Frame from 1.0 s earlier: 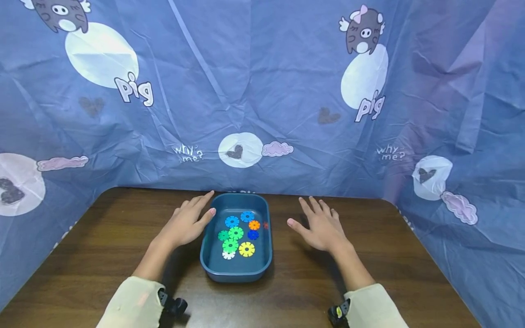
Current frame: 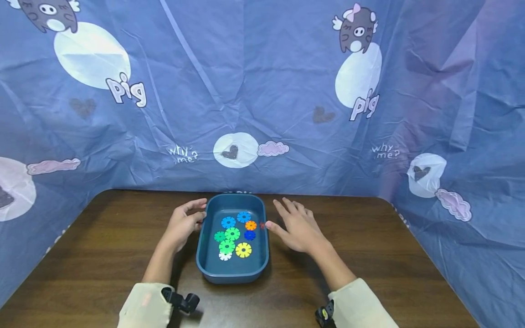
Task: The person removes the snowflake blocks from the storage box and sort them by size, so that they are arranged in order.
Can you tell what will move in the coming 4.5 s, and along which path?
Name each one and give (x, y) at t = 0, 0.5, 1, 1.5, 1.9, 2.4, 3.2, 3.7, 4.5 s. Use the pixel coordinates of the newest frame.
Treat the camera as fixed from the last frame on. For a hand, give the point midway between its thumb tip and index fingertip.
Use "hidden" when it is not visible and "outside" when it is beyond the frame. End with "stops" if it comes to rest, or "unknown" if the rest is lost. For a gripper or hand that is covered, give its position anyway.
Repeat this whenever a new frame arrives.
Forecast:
large yellow snowflake block: (244, 250) (244, 250) (244, 250) (244, 250) (241, 250) (238, 250) (230, 248) (225, 245) (238, 220)
right hand: (268, 209) (258, 214) (243, 225) (238, 242) (239, 249) (236, 248) (227, 245) (225, 238) (237, 214)

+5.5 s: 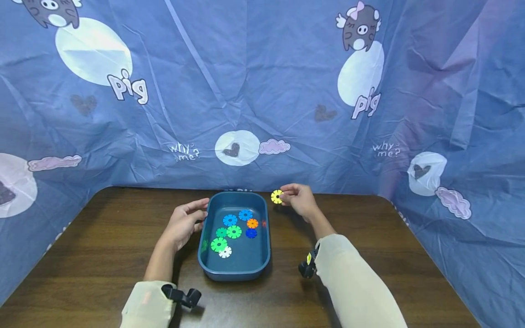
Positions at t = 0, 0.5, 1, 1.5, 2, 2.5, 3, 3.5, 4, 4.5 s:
large yellow snowflake block: (277, 197) (279, 208) stops
right hand: (277, 192) (279, 202) (277, 203) (278, 203) (279, 202) (276, 194) (254, 189) (235, 205) (232, 214) (230, 223)

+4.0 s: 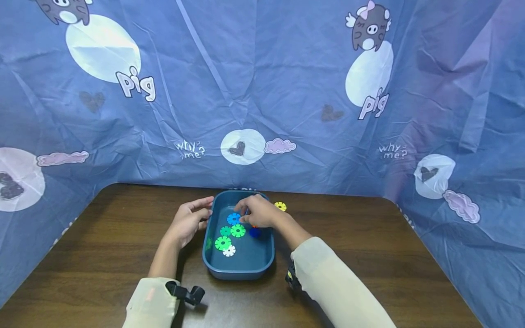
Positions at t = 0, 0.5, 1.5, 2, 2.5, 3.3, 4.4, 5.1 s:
large green snowflake block: (238, 231) (238, 231) (234, 232) (232, 232) (230, 232) (250, 203) (296, 197) (294, 206)
right hand: (236, 213) (234, 222) (230, 232) (230, 231) (230, 224) (250, 197) (296, 194) (294, 200)

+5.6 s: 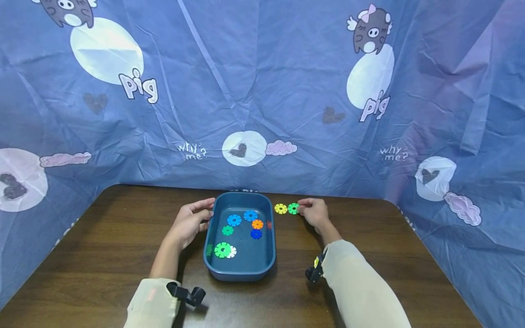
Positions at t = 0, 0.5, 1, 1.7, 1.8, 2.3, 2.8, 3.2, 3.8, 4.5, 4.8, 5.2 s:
large green snowflake block: (223, 250) (223, 250) (223, 250) (223, 250) (223, 250) (223, 250) (223, 250) (223, 249) (225, 247) (230, 243) (236, 229) (253, 211)
right hand: (293, 204) (294, 204) (295, 201) (258, 198) (251, 202) (231, 228) (222, 244) (220, 246) (223, 244) (226, 236) (232, 221) (249, 205)

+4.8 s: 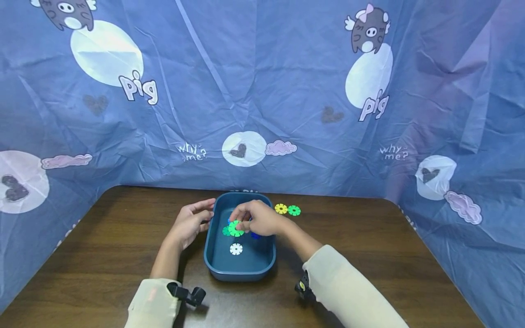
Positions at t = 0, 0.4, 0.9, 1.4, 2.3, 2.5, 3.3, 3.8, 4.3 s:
large green snowflake block: (236, 229) (253, 211) (276, 201) (299, 203) (308, 209) stops
right hand: (232, 221) (249, 205) (272, 196) (295, 198) (306, 204) (306, 204) (308, 202) (293, 192) (265, 193)

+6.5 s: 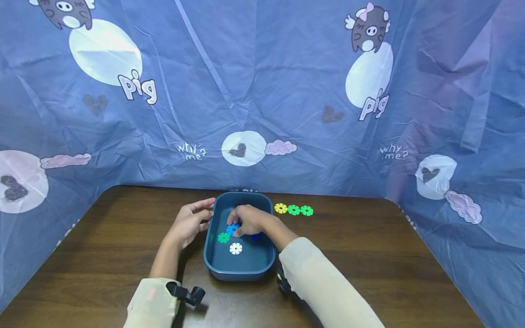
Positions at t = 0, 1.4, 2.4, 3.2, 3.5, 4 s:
large light blue snowflake block: (234, 230) (231, 227) (285, 198) (321, 204) (324, 209) (321, 210)
right hand: (230, 227) (230, 221) (282, 193) (318, 199) (321, 203) (318, 205)

